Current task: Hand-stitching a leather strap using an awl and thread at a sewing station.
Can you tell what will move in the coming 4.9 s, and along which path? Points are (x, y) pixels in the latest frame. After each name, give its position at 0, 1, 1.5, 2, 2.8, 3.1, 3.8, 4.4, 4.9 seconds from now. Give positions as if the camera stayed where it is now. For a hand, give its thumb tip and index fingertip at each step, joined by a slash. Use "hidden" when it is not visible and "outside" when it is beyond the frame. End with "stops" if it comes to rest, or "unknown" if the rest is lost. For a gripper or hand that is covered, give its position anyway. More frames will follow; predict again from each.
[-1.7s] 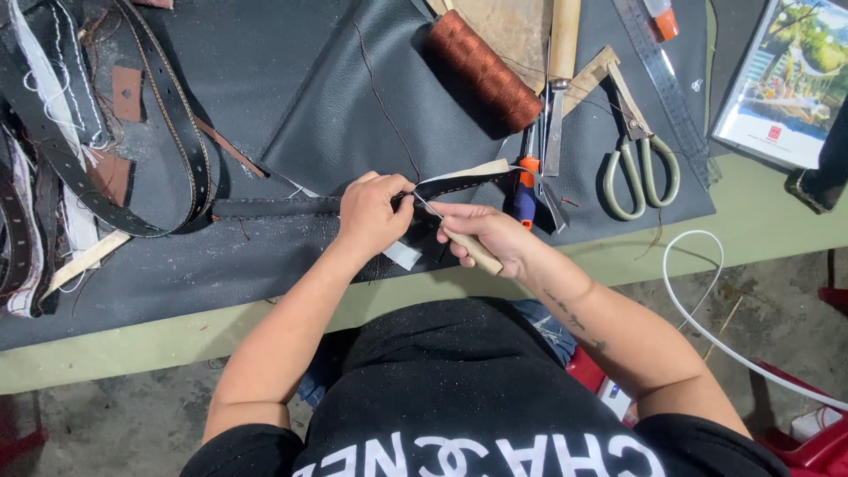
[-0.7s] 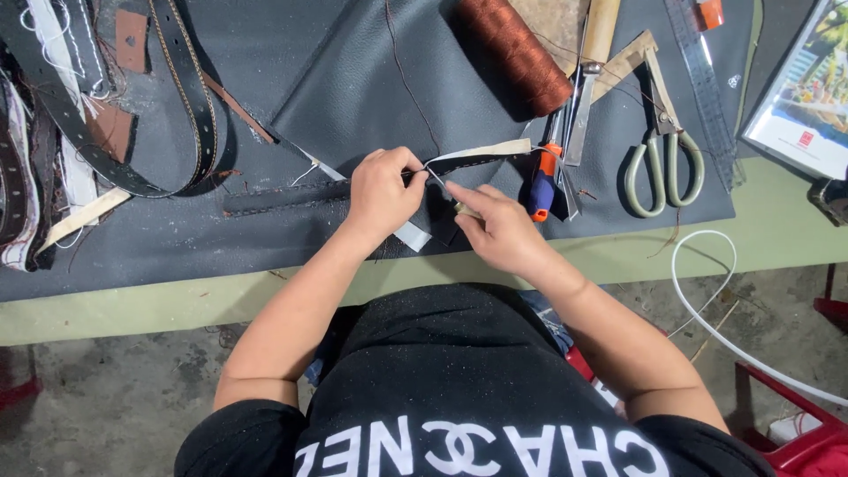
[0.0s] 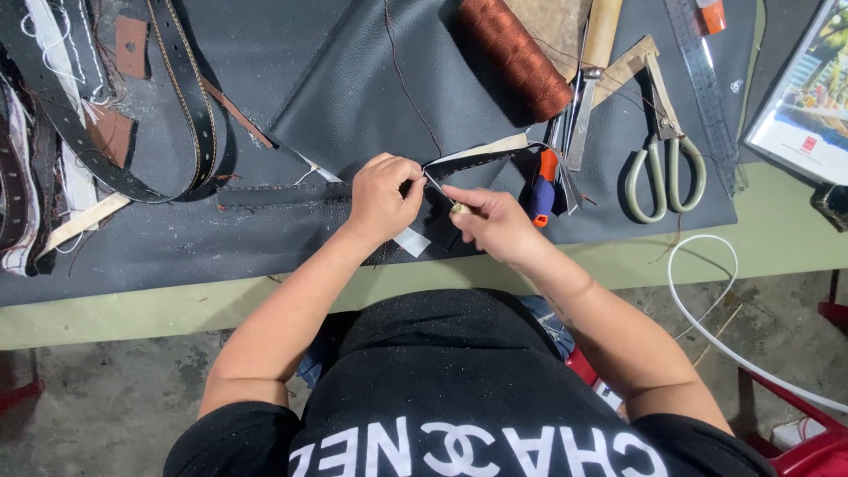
wooden-handled awl: (458, 208) (454, 213) (454, 205) (464, 217) (465, 222) (466, 223) (470, 221) (471, 213) (469, 214)
black leather strap with white backing: (416, 172) (415, 172) (418, 172) (427, 200) (433, 203) (433, 203) (435, 200) (439, 195) (438, 193)
length of brown thread: (404, 87) (404, 87) (404, 87) (404, 87) (403, 108) (401, 106) (411, 101) (407, 102) (403, 101)
left hand: (421, 176)/(417, 183) (422, 175)/(416, 182) (424, 178)/(423, 181) (413, 206)/(414, 207) (440, 173)/(441, 178) (431, 171)/(436, 178) (437, 172)/(437, 176) (444, 209)/(449, 145) (445, 194)/(448, 173)

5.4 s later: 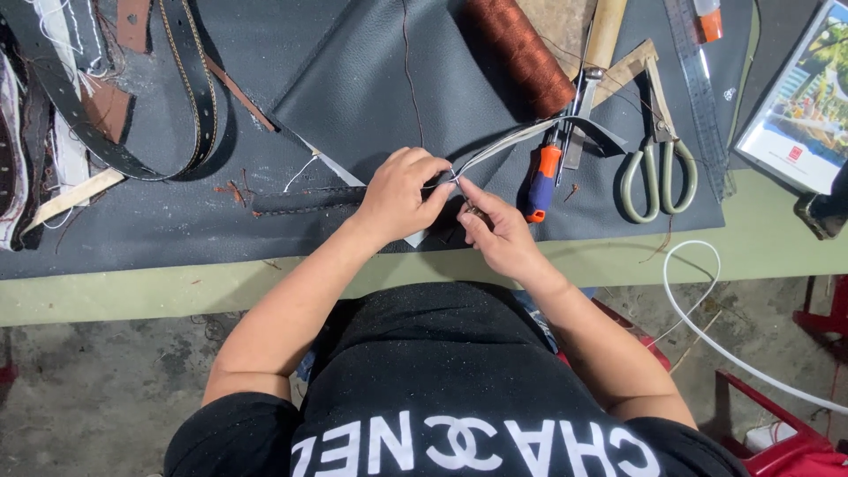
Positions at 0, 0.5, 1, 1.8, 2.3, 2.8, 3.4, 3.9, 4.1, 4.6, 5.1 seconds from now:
wooden-handled awl: (470, 207) (467, 214) (469, 220) (479, 213) (488, 230) (483, 219) (484, 223) (491, 232) (486, 231) (491, 216) (493, 213)
left hand: (448, 184)/(449, 168) (439, 181)/(432, 190) (441, 179)/(440, 181) (438, 172)/(440, 174) (438, 173)/(439, 177) (438, 175)/(440, 182) (439, 175)/(439, 183) (441, 179)/(440, 184) (437, 175)/(438, 182) stops
right hand: (466, 215)/(462, 180) (462, 220)/(459, 184) (462, 227)/(459, 188) (478, 221)/(467, 188) (484, 226)/(468, 196) (485, 220)/(468, 197) (477, 227)/(471, 199) (483, 231)/(473, 201) (479, 236)/(472, 206) (487, 224)/(481, 196) (487, 218)/(481, 197)

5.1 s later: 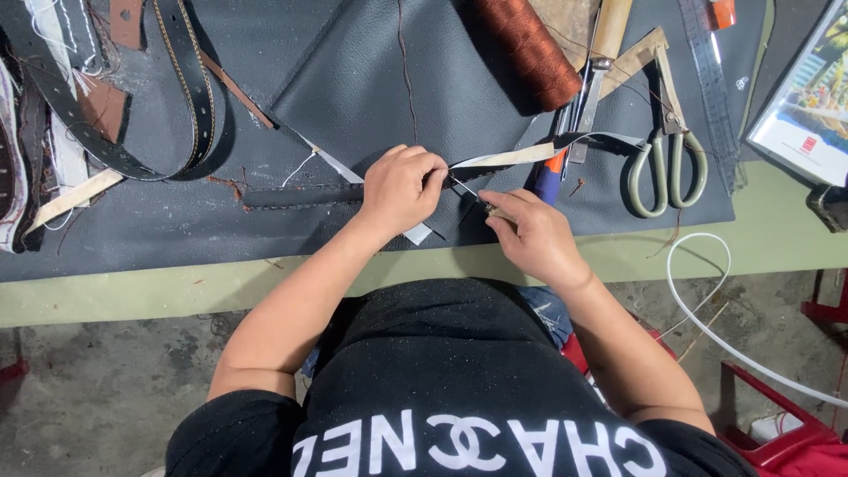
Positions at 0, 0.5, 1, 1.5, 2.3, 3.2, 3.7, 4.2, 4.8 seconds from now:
wooden-handled awl: (496, 211) (475, 191) (767, 197) (726, 185) (660, 167) (493, 217) (552, 182) (558, 164) (599, 165)
black leather strap with white backing: (437, 171) (433, 174) (431, 168) (398, 158) (403, 159) (421, 138) (464, 140) (514, 174) (549, 166)
length of brown thread: (409, 83) (410, 84) (461, 164) (476, 172) (553, 234) (567, 303) (567, 303) (567, 303) (293, 204)
left hand: (439, 173)/(442, 174) (436, 175)/(439, 172) (433, 170)/(436, 174) (400, 156)/(404, 156) (402, 157)/(409, 159) (450, 175)/(452, 167) (456, 185)/(484, 165) (473, 221)/(470, 223) (241, 208)/(260, 198)
right hand: (489, 216)/(483, 194) (471, 193)/(461, 177) (811, 169)/(804, 147) outside (604, 173)/(617, 158) (475, 216)/(474, 198) (512, 188)/(547, 118) (522, 159)/(566, 104) (583, 146)/(619, 109)

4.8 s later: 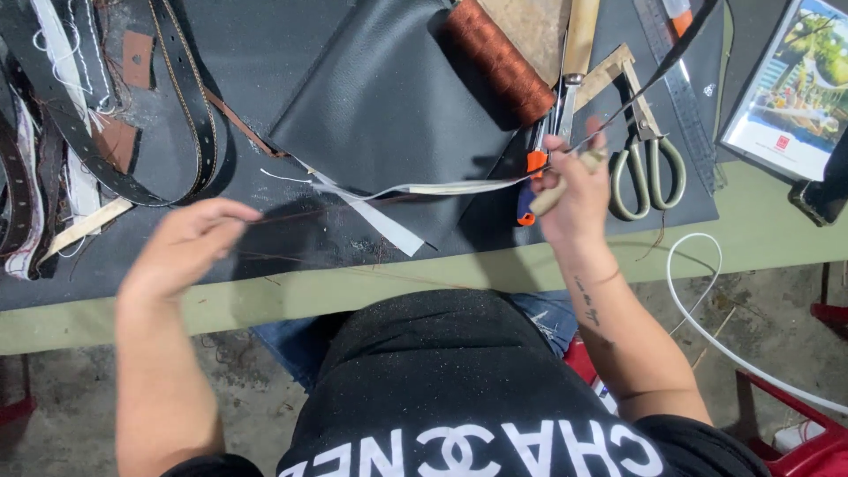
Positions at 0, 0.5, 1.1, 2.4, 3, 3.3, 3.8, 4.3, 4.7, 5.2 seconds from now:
wooden-handled awl: (576, 172) (557, 173) (526, 180) (480, 177) (488, 174) (472, 215) stops
black leather strap with white backing: (530, 176) (501, 179) (467, 183) (449, 170) stops
length of brown thread: (285, 219) (222, 236) (162, 253) stops
right hand: (559, 155)/(591, 120) (535, 151)/(554, 145) (509, 158)/(518, 159) (462, 177)/(465, 172) (467, 174)/(474, 160) (463, 222)/(462, 195) (466, 220)/(457, 200) (467, 220)/(459, 197) stops

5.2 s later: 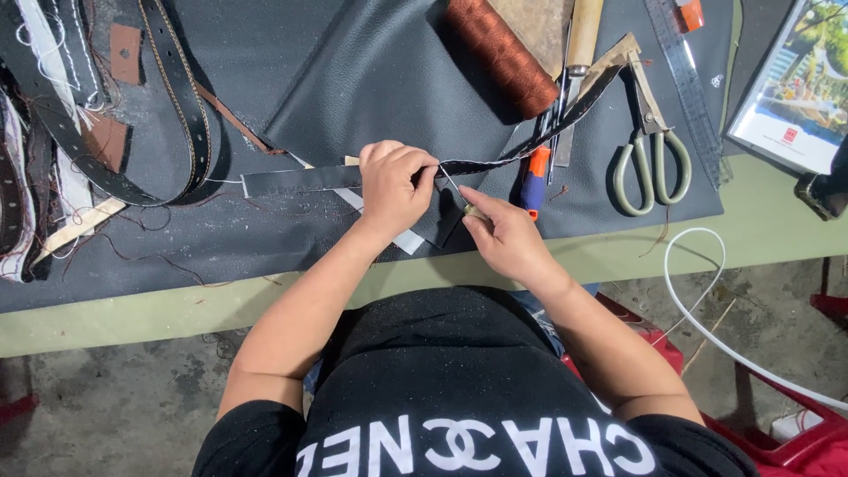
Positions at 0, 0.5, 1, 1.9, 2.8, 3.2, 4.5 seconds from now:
wooden-handled awl: (473, 212) (476, 208) (480, 194) (475, 201) (471, 203) (466, 205) (474, 194)
right hand: (469, 219)/(462, 189) (471, 215)/(463, 187) (479, 204)/(467, 181) (472, 208)/(456, 186) (466, 210)/(453, 187) (464, 214)/(457, 185) (478, 202)/(464, 186)

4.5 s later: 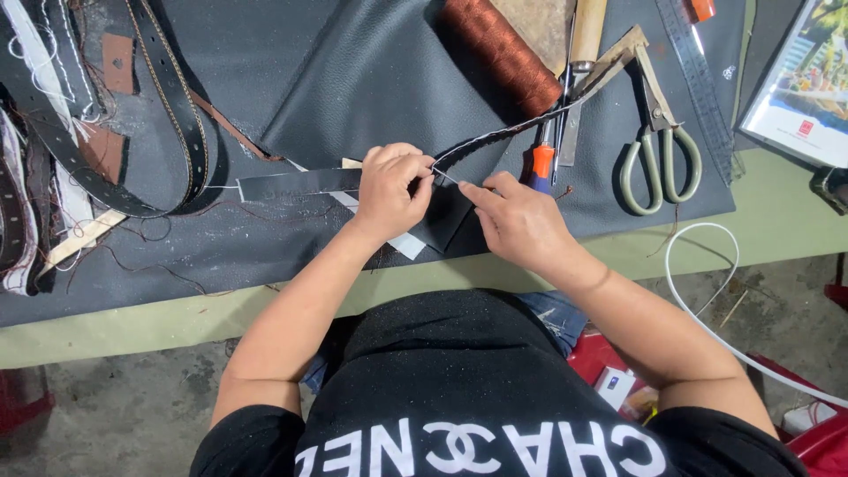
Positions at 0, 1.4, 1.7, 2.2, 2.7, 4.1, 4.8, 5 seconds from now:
wooden-handled awl: (477, 197) (476, 193) (469, 200) (469, 192) (466, 194) (467, 216) (460, 210) (468, 218)
black leather strap with white backing: (441, 160) (442, 158) (441, 158) (442, 158) (441, 157) (438, 169) (438, 170) (438, 181)
right hand: (481, 206)/(466, 189) (475, 201)/(458, 181) (465, 204)/(453, 183) (468, 200)/(453, 180) (465, 200)/(450, 179) (464, 221)/(456, 197) (458, 216)/(447, 184) (463, 226)/(455, 195)

